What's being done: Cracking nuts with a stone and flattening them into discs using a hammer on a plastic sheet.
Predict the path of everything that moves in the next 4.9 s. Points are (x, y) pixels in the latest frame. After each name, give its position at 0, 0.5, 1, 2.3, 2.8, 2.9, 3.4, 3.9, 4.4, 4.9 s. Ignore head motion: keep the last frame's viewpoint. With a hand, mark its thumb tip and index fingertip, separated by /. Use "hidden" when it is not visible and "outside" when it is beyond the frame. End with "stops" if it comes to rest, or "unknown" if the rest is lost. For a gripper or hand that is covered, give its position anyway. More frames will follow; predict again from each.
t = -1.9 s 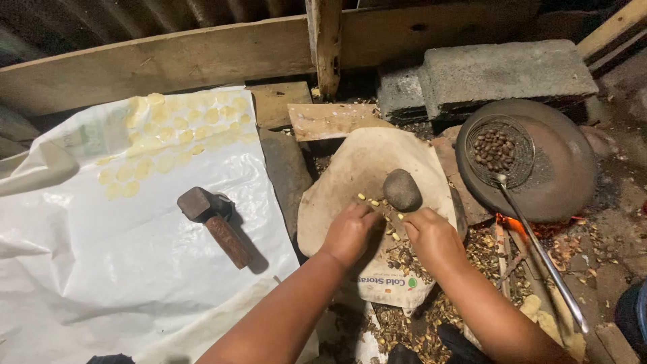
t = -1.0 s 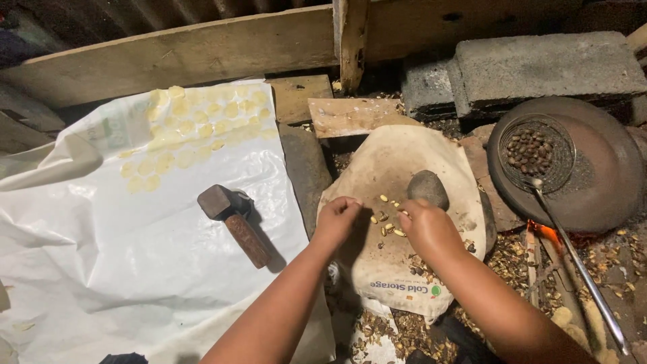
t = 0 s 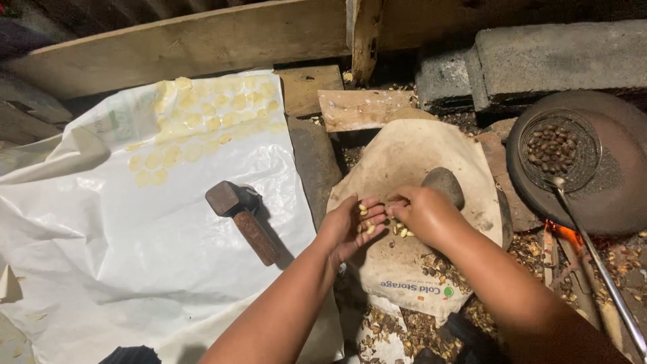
square-headed hammer with wooden handle: (241, 216) (241, 216) (241, 216) (274, 175) (265, 136) (261, 126) (225, 95) (229, 123) (217, 136) (234, 148)
handful of pale shelled kernels: (365, 220) (358, 227) (393, 245) hidden hidden hidden hidden hidden hidden hidden
left hand: (354, 195)/(376, 200) (360, 202)/(369, 208) (386, 216)/(406, 216) (250, 160)/(255, 155) (232, 155)/(231, 151) (229, 157)/(229, 153) (250, 154)/(246, 151) (208, 168)/(211, 165) (213, 165)/(213, 164) (201, 173)/(196, 168)
right hand: (392, 211)/(393, 203) (423, 213)/(417, 208) (397, 240)/(399, 202) (278, 189)/(293, 191) (265, 150)/(293, 143) (260, 142)/(286, 142) (228, 109)/(254, 98) (226, 142)/(255, 138) (220, 152)/(246, 145) (239, 161)/(266, 147)

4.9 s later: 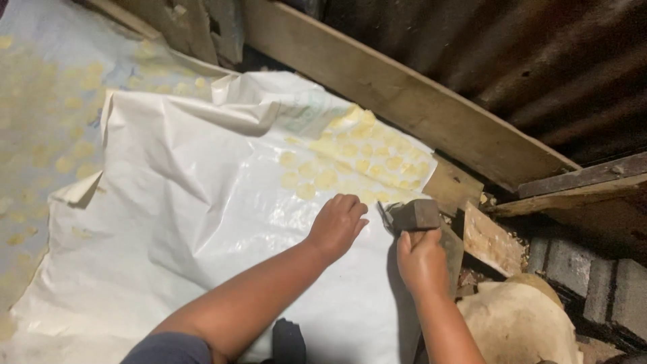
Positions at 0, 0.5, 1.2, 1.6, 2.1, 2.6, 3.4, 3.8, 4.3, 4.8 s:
square-headed hammer with wooden handle: (416, 224) (426, 209) (423, 203) (455, 190) (398, 201) (430, 182) (369, 185) (363, 228) (392, 277) (390, 279)
left hand: (366, 221)/(363, 213) (367, 218)/(370, 201) (354, 222)/(355, 215) (358, 215)/(353, 209) (327, 213)/(332, 207) (327, 212)/(332, 181) (309, 209)/(302, 184) (311, 218)/(294, 185) (310, 227)/(295, 190) (319, 227)/(304, 189)
right hand: (408, 237)/(432, 237) (401, 222)/(423, 227) (401, 214)/(427, 217) (427, 197)/(447, 190) (384, 213)/(405, 213) (400, 190)/(408, 182) (358, 201)/(379, 196) (356, 244)/(374, 234) (385, 293)/(407, 289) outside

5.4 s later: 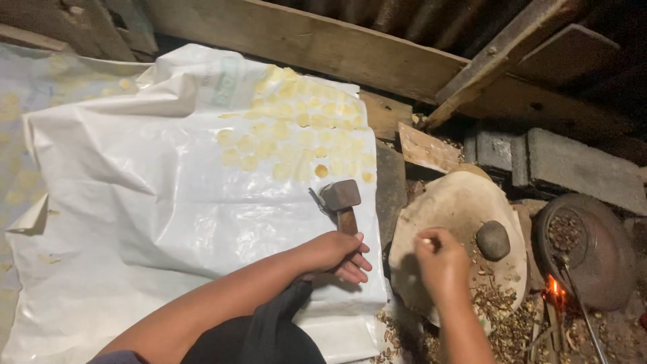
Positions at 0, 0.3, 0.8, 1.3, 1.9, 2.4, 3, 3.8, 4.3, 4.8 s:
square-headed hammer with wooden handle: (345, 212) (345, 212) (336, 204) (319, 200) (271, 178) (260, 166) (269, 177) (328, 213) (348, 234) (348, 234)
left hand: (360, 236)/(365, 254) (285, 228)/(295, 217) (169, 185)/(180, 170) (238, 175)/(243, 171) (223, 191)/(223, 181) (214, 193)/(219, 185) (219, 180)/(216, 162) (231, 183)/(206, 160) (219, 167)/(193, 139) (437, 257)/(463, 243)
right hand: (420, 243)/(420, 238) (338, 233)/(361, 218) (325, 218)/(339, 209) (308, 215)/(321, 211) (266, 192)/(284, 180) (257, 182)/(275, 179) (270, 190)/(289, 184) (325, 232)/(338, 220) (360, 278)/(370, 261) (503, 315)/(500, 311)

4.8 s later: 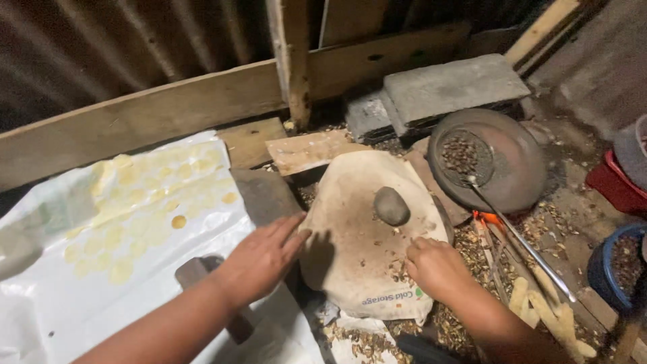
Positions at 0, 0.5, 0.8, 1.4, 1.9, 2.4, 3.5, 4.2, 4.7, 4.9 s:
round grey stone: (391, 206) (391, 206) (391, 206) (391, 206) (391, 206) (391, 206) (408, 226) (391, 228) (373, 231) (383, 222)
long-handled wire strainer: (471, 180) (473, 172) (491, 164) (477, 181) stops
handful of brown roasted nuts: hidden hidden hidden hidden hidden (454, 153) (368, 235) (358, 233) stops
left hand: (291, 254)/(307, 227) (420, 287)/(428, 278) (492, 350)/(507, 344) (393, 236)/(398, 232) (425, 285)/(427, 283) (407, 209)/(408, 201) (371, 240)/(366, 234) (359, 236)/(355, 232) stops
right hand: (413, 259)/(413, 256) (547, 253)/(535, 243) (568, 249)/(563, 237) (577, 254)/(567, 240) (448, 147)/(471, 144) (453, 151)/(454, 154) (398, 234)/(409, 213) (378, 233)/(385, 214) (369, 242)/(365, 219) (373, 227)/(380, 210)

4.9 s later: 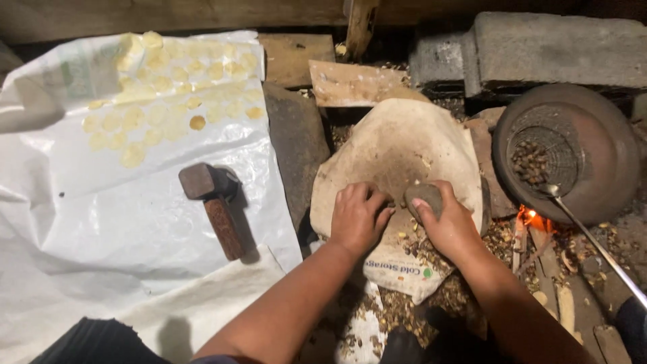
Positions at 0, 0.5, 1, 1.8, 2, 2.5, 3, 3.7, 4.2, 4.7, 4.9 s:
round grey stone: (423, 200) (416, 211) (414, 201) (415, 205) (425, 201) (413, 203) (404, 209) (396, 204) (384, 179) (386, 209) (389, 193)
handful of brown roasted nuts: (389, 206) (390, 206) (379, 201) (385, 207) (389, 204) (371, 204) (382, 207) (373, 205) hidden hidden hidden
left hand: (391, 211)/(387, 201) (390, 211)/(384, 205) (379, 206)/(379, 197) (386, 213)/(381, 206) (389, 210)/(384, 202) (372, 207)/(374, 194) (380, 208)/(376, 199) (370, 211)/(360, 179) (362, 209)/(361, 204) (363, 202)/(359, 175) (363, 199)/(359, 169)
right hand: (411, 204)/(426, 187) (415, 220)/(418, 196) (412, 208)/(420, 183) (406, 212)/(422, 192) (417, 210)/(434, 190) (403, 207)/(425, 194) (400, 215)/(409, 194) (392, 215)/(403, 195) (381, 186)/(389, 167) (385, 224)/(393, 199) (386, 204)/(398, 180)

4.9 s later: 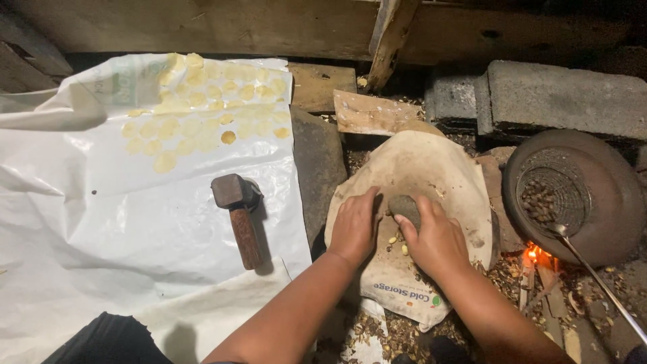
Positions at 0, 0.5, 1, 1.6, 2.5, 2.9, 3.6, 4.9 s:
square-headed hammer with wooden handle: (238, 214) (238, 214) (238, 214) (238, 214) (238, 214) (238, 214) (238, 214) (207, 89)
round grey stone: (404, 210) (404, 209) (417, 182) stops
small bunch of pale yellow kernels: (399, 245) (399, 245) (399, 245) (399, 245) (361, 220) (383, 219) (360, 242) (259, 145)
left hand: (378, 215)/(376, 186) (389, 230)/(378, 199) (373, 218)/(378, 200) (365, 194)/(362, 206) (375, 222)/(376, 222) (383, 240)/(395, 225) (343, 218)/(364, 226) (238, 146)/(237, 144)
right hand: (400, 221)/(412, 199) (402, 218)/(411, 200) (421, 203)/(413, 181) (414, 249)/(417, 245) (405, 257)/(399, 244) (422, 245)/(420, 241) (377, 248)/(367, 241) (243, 115)/(255, 107)

